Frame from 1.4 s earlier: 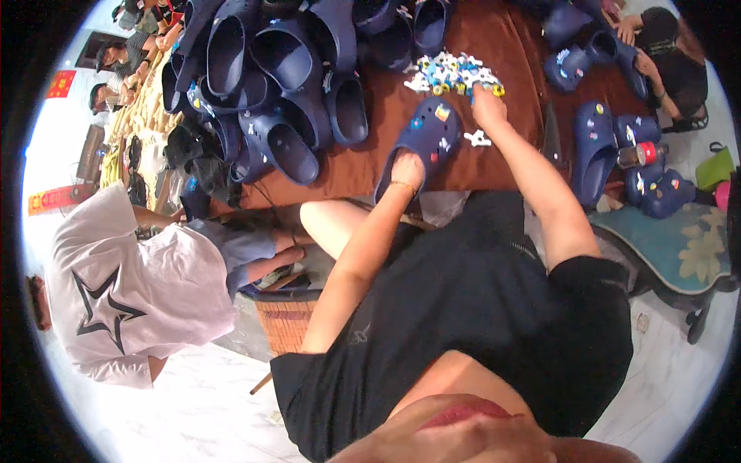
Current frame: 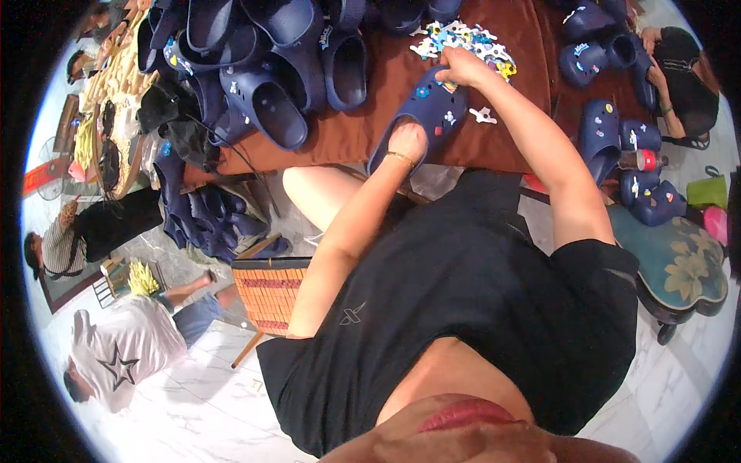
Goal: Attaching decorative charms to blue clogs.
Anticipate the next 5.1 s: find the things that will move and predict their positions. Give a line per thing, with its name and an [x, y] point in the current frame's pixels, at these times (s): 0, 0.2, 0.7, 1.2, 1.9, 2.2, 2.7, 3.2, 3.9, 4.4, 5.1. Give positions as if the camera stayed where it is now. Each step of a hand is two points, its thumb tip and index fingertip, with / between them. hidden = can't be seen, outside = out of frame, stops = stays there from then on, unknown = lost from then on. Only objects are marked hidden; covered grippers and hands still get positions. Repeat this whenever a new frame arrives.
blue clog with charms: [421, 118] [421, 119] [423, 118] outside hidden hidden hidden hidden hidden hidden hidden
blue clog with charms: [600, 139] [600, 139] [600, 139] [600, 139] [600, 139] [600, 139] [592, 143] [605, 120] [410, 108] [400, 111] [402, 119]
white cross-shaped charm: [483, 116] [483, 116] [481, 115] [479, 115] [482, 107] [521, 54] [514, 46] stops
small white and blue charm: hidden hidden hidden hidden hidden hidden hidden hidden hidden [499, 78] [419, 87]
left hand: [419, 133]/[417, 137] [419, 130]/[416, 133] [429, 148]/[428, 136] [317, 30]/[307, 20] [407, 111]/[401, 94] [405, 115]/[400, 98] [404, 114]/[398, 96] [409, 125]/[408, 108] [425, 129]/[423, 114] [411, 127]/[408, 123] [413, 139]/[411, 137]
right hand: [439, 79]/[446, 63] [436, 76]/[445, 63] [485, 127]/[488, 110] [483, 121]/[487, 109] [482, 115]/[490, 109] [538, 64]/[548, 59] [600, 139]/[618, 140] [622, 138]/[624, 140] [486, 96]/[499, 91] [495, 84]/[500, 81] [420, 87]/[437, 97]

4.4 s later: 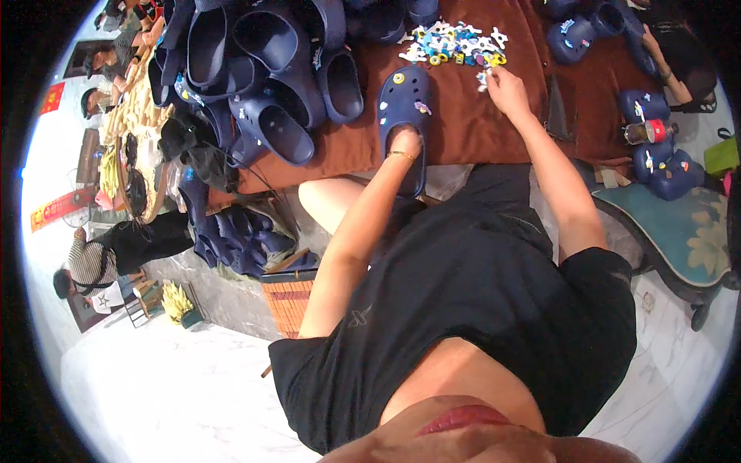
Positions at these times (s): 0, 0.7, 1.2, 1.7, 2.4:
blue clog with charms: [404, 119] [407, 127] [407, 119] [408, 116] [220, 19]
small white and blue charm: [490, 72] [414, 94] [417, 88] hidden hidden
left hand: [416, 134]/[413, 130] [419, 145]/[418, 143] [420, 134]/[417, 135] [423, 137]/[417, 138] [249, 95]/[230, 76]
right hand: [487, 78]/[492, 75] [415, 93]/[433, 100] [435, 94]/[441, 111] [417, 89]/[439, 96] [466, 103]/[470, 114]

